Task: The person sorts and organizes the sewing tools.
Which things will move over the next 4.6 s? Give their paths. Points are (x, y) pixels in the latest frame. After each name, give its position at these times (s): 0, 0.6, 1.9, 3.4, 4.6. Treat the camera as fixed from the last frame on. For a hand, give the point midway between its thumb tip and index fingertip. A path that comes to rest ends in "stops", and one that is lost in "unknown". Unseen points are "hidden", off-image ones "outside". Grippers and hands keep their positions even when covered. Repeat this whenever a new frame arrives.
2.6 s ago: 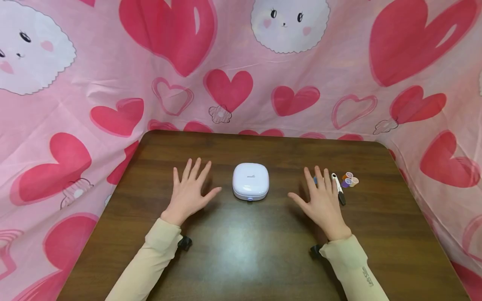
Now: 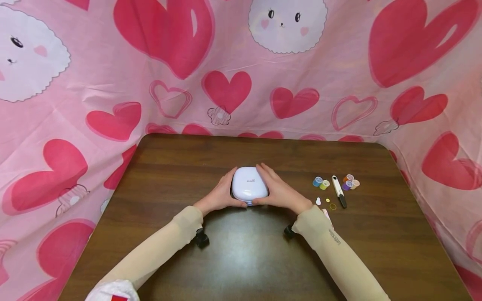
right hand: (254, 185) (254, 185) (257, 185) (261, 163) (271, 147)

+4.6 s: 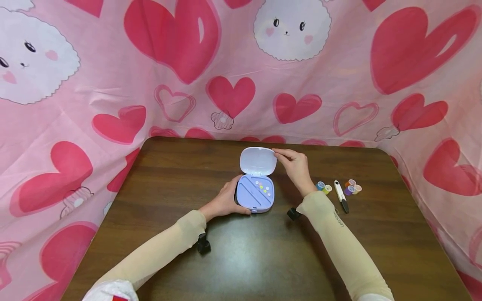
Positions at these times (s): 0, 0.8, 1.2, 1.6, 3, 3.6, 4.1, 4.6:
right hand: (274, 151) (275, 151) (276, 152) (275, 171) (262, 199) stops

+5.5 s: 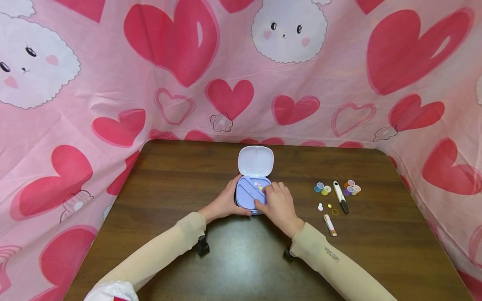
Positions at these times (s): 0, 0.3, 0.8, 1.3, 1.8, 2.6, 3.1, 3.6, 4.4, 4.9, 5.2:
purple insert tray: (254, 192) (254, 192) (263, 189) (279, 184) (292, 175) (289, 167) (284, 170) stops
right hand: (260, 199) (260, 199) (270, 196) (286, 191) (299, 181) (296, 173) stops

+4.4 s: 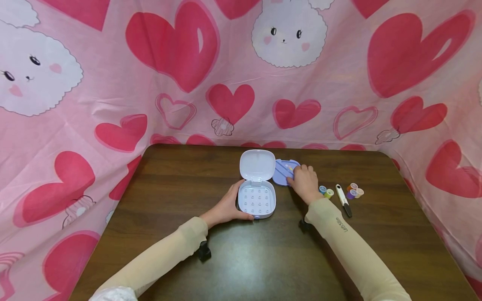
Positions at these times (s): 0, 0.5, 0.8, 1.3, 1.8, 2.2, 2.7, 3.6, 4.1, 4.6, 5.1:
right hand: (293, 176) (295, 175) (297, 177) (302, 183) (314, 188) (323, 190) (331, 194) (352, 197) (368, 197) (367, 194) (363, 193)

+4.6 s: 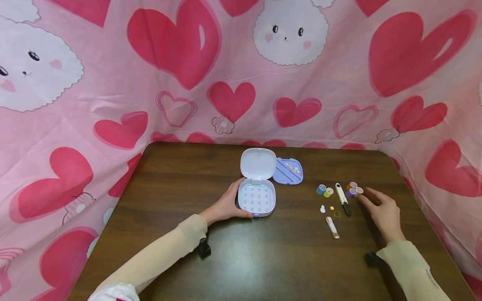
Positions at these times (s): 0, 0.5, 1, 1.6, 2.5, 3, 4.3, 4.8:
golden yellow thread spool: (359, 191) (359, 192) (360, 191) (363, 194) (360, 195) (352, 193) (323, 188) (312, 187)
right hand: (366, 193) (363, 192) (363, 192) (367, 194) (367, 196) (358, 194) (329, 189) (317, 187)

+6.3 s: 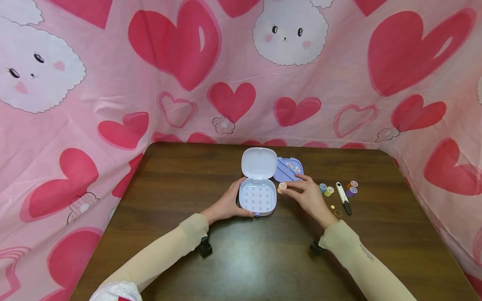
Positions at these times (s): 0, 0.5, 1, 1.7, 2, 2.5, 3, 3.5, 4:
golden yellow thread spool: (282, 187) (272, 187) (263, 188) (258, 187) (257, 188) (252, 188) (250, 188) stops
right hand: (284, 188) (273, 188) (264, 188) (258, 189) (257, 191) (252, 189) stops

